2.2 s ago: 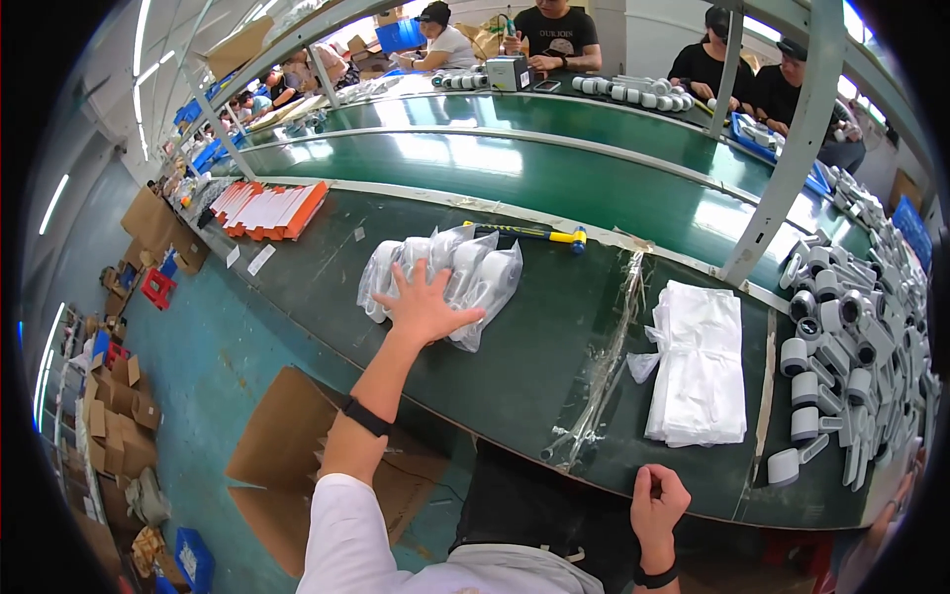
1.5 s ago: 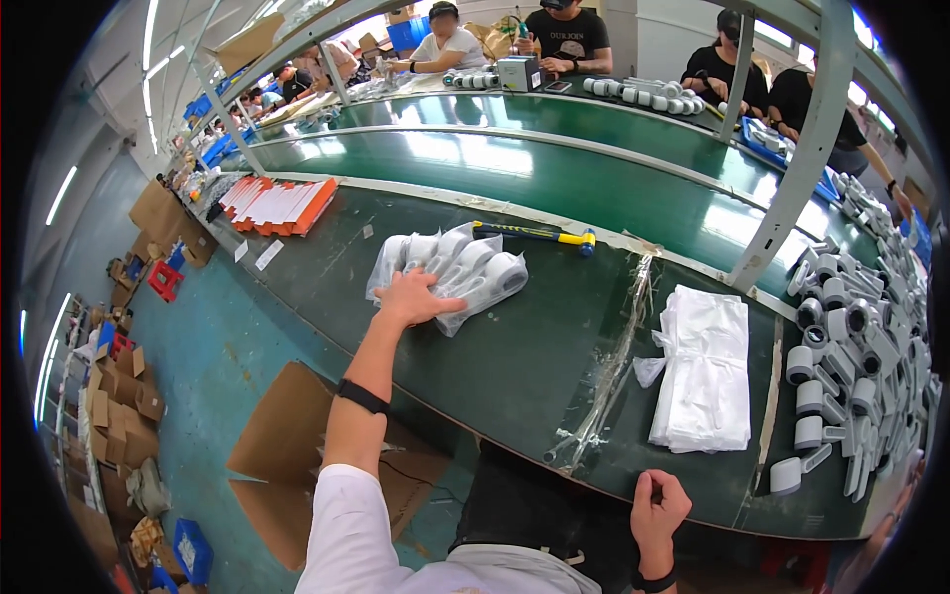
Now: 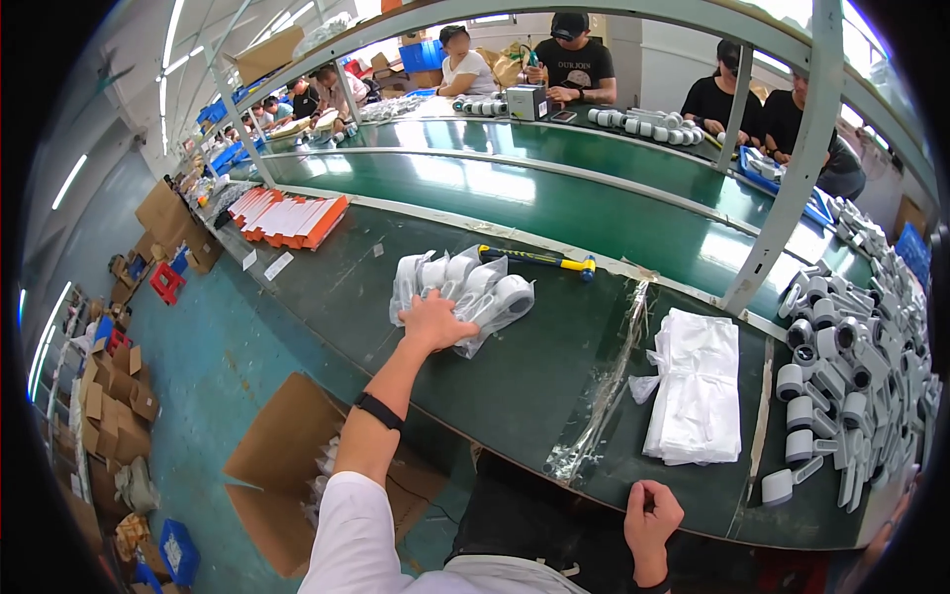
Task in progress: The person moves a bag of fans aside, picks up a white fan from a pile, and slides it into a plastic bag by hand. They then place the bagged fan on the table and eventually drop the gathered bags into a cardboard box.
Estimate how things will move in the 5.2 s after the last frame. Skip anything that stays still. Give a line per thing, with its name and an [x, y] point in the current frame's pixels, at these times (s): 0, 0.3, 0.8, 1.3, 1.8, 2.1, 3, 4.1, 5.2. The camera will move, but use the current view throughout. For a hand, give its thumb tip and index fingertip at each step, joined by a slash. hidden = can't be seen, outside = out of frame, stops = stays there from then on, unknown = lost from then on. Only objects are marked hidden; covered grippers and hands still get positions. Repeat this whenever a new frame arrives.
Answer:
bunch of bagged white fans: [463, 294] [462, 296] [463, 297] [459, 300] [453, 306] [450, 309] [451, 306] [460, 311] [289, 473]
left hand: [472, 334]/[448, 314] [472, 334]/[449, 316] [474, 337]/[452, 313] [469, 338]/[452, 318] [465, 346]/[446, 325] [458, 348]/[438, 329] [453, 343]/[438, 321] [460, 351]/[440, 329] [289, 474]/[291, 472]

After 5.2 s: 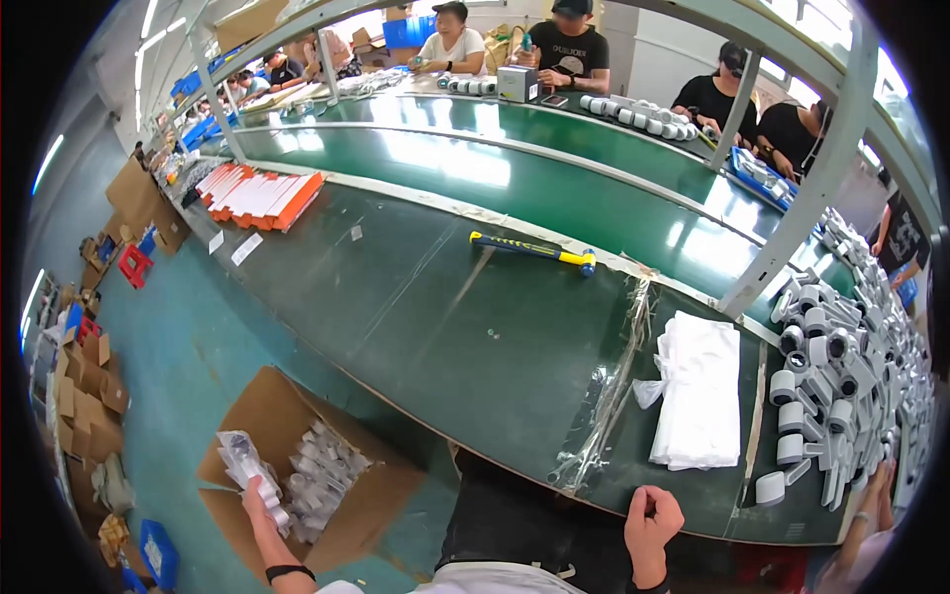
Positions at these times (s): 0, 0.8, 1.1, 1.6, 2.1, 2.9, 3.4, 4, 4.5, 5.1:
bunch of bagged white fans: [252, 475] [265, 492] [262, 478] [280, 492] hidden hidden hidden hidden hidden hidden
white handheld fan: hidden hidden hidden hidden hidden [792, 525] [784, 532] [774, 540] [742, 502] [739, 463]
clear plastic bag: hidden hidden hidden hidden hidden hidden hidden hidden [687, 416] [704, 447]
left hand: [253, 477]/[253, 473] [278, 491]/[275, 503] [277, 481]/[272, 494] [287, 490]/[281, 499] [222, 421]/[219, 419] [488, 390]/[487, 371] [491, 387]/[494, 364] [679, 445]/[681, 438] [686, 429]/[684, 426] [696, 456]/[695, 455]
right hand: [640, 490]/[642, 492] [661, 476]/[666, 478] [664, 484]/[669, 485] [652, 478]/[654, 479] [657, 494]/[657, 495] [809, 533]/[819, 516] [803, 537]/[805, 521] [757, 558]/[771, 536] [716, 529]/[729, 509] [706, 477]/[718, 472]

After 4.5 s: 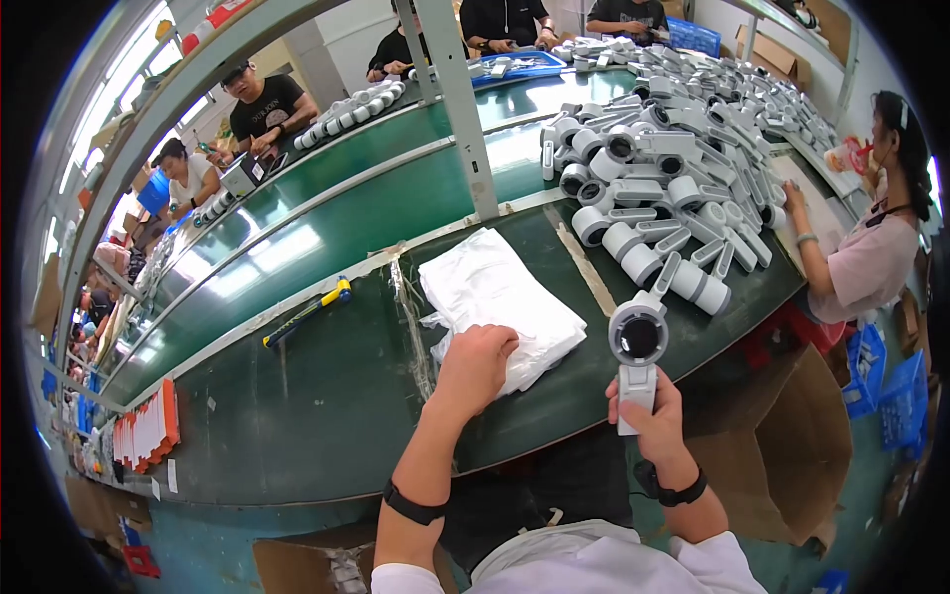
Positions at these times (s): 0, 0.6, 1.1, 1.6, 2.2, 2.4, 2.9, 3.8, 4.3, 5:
white handheld fan: [638, 353] [603, 324] [618, 340] [594, 445] [562, 399] [565, 385] [544, 366] [463, 374] [292, 404] [286, 404]
white handheld fan: [715, 287] [715, 287] [715, 287] [715, 287] [715, 287] [715, 287] [715, 287] [715, 287] [715, 287] [740, 302]
clear plastic bag: [505, 334] [538, 347] [546, 357] [556, 369] [544, 380] [550, 372] [547, 366] [481, 387] [295, 407] [288, 408]
left hand: [512, 344]/[512, 342] [535, 362]/[538, 360] [521, 360]/[523, 353] [545, 359]/[547, 353] [528, 378]/[533, 371] [545, 387]/[547, 374] [574, 419]/[586, 408] [463, 372]/[482, 364] [298, 426]/[275, 415] [343, 405]/[324, 383]
right hand: [620, 403]/[623, 373] [565, 370]/[580, 353] [579, 382]/[595, 363] [614, 469]/[610, 404] [579, 426]/[572, 368] [572, 417]/[577, 361] [560, 407]/[569, 352] [528, 397]/[513, 398] [680, 353]/[676, 347] [753, 303]/[748, 282]

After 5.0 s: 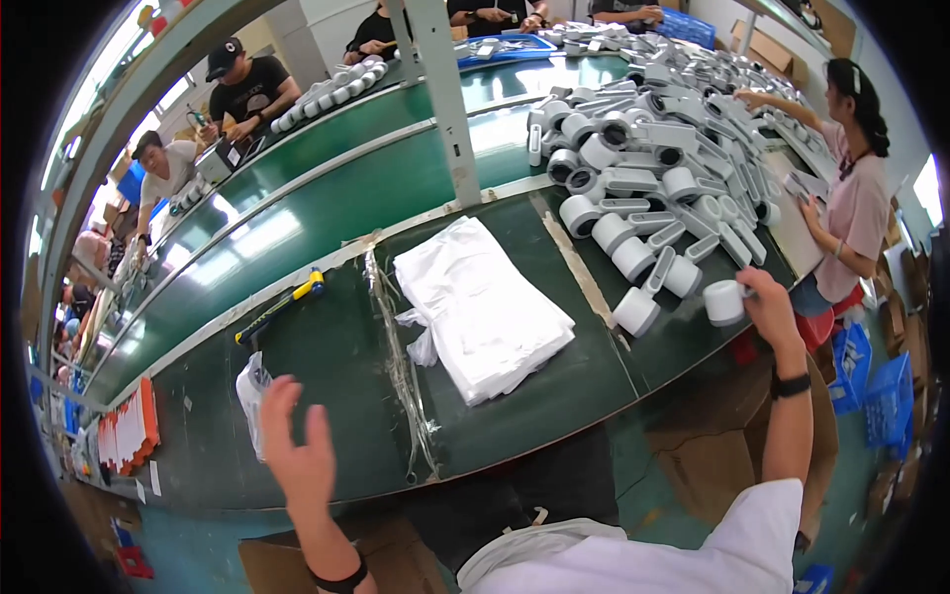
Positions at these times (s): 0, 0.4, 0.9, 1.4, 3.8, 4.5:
white handheld fan: [732, 300] [663, 374] [608, 368] [590, 372] [551, 361] [344, 401]
clear plastic bag: hidden hidden [488, 327] [511, 345] [552, 370] [349, 403]
left hand: [315, 412]/[293, 389] [506, 363]/[498, 351] [501, 344]/[494, 344] [502, 340]/[504, 326] [541, 432]/[541, 405] [371, 402]/[357, 379]
right hand: [745, 301]/[741, 280] [670, 383]/[660, 374] [604, 390]/[599, 367] [580, 395]/[580, 364] [555, 365]/[544, 347] [487, 430]/[487, 421]

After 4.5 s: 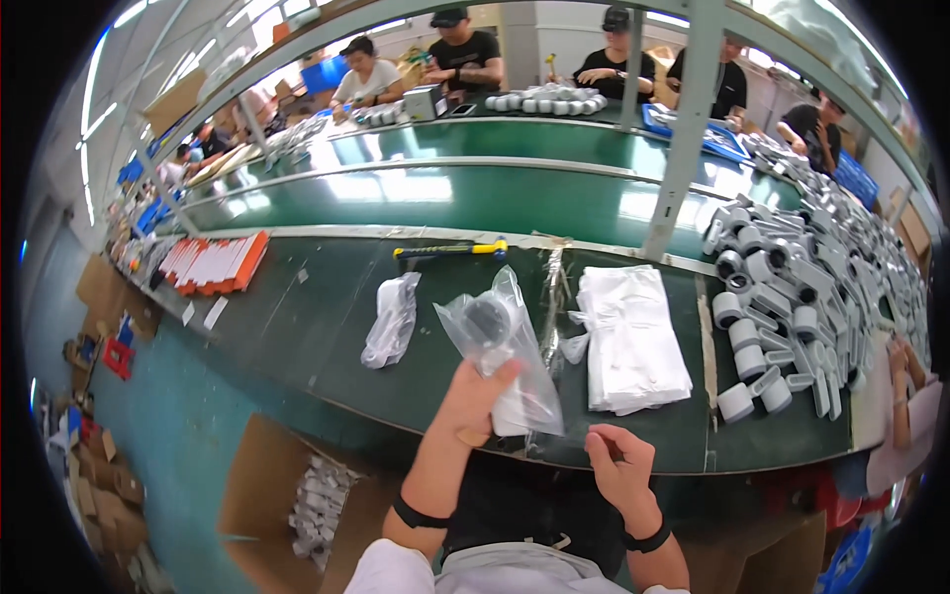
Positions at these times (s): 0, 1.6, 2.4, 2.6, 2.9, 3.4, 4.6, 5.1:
white handheld fan: [496, 350] [414, 324] stops
white handheld fan: [781, 391] [781, 391] [781, 391] [781, 391] [778, 407] [761, 453] [695, 421] [703, 404]
clear plastic bag: [505, 353] [418, 326] stops
clear plastic bag: hidden hidden hidden hidden hidden hidden [636, 371] [648, 394]
left hand: [518, 363]/[510, 341] [359, 363]/[355, 357] [468, 382]/[466, 373] [468, 378]/[466, 371] [495, 380]/[495, 371] [626, 388]/[626, 381] [633, 376]/[632, 372] [634, 380]/[638, 381]
right hand: [591, 436]/[593, 429] [579, 446]/[583, 443] [799, 406]/[804, 396] [799, 394]/[801, 375] [798, 416]/[800, 400] [725, 470]/[732, 455] [660, 443]/[668, 434] [659, 417]/[674, 409]

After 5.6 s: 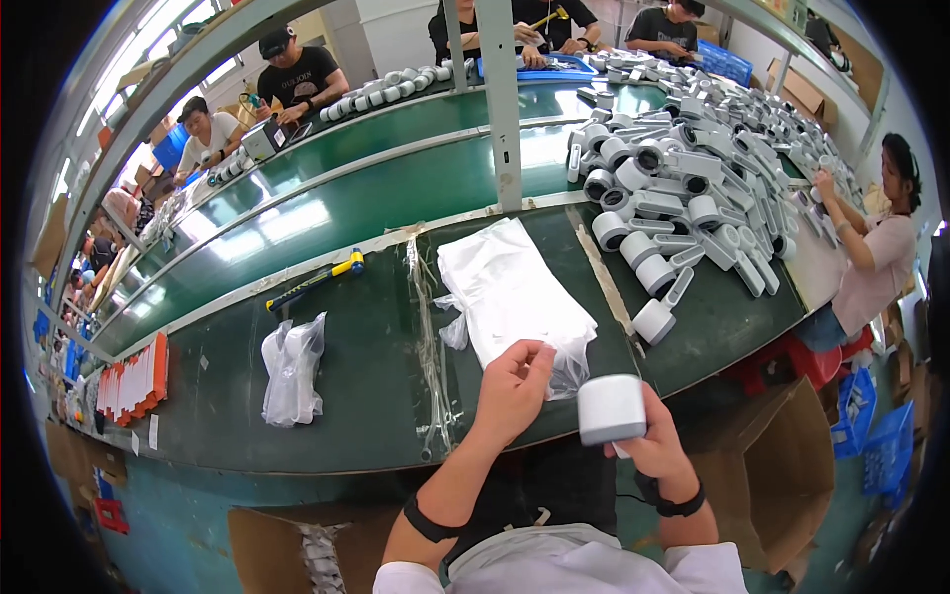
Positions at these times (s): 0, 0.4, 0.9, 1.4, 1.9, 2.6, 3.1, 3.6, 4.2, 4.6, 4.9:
white handheld fan: [615, 416] [578, 401] [570, 386] [591, 371] [503, 393] [471, 385] [469, 388] [438, 377] [399, 384] [232, 409] [245, 397]
clear plastic bag: [561, 365] [558, 363] [566, 374] [583, 363] [494, 387] [461, 374] [466, 371] [431, 371] [405, 385] [227, 410] [242, 400]
left hand: [551, 351]/[554, 353] [546, 361]/[552, 358] [583, 421]/[601, 406] [571, 447]/[577, 434] [527, 385]/[521, 366] [479, 374]/[498, 374] [476, 377]/[500, 379] [437, 366]/[445, 356] [413, 391]/[418, 384] [237, 409]/[239, 409] [248, 393]/[246, 408]
right hand: [606, 433]/[609, 382] [590, 423]/[585, 371] [577, 395]/[592, 344] [592, 377]/[580, 362] [546, 380]/[527, 377] [522, 378]/[526, 369] [511, 382]/[517, 374] [545, 403]/[552, 405] [494, 425]/[496, 420] [498, 424]/[500, 420] [504, 424]/[506, 420]

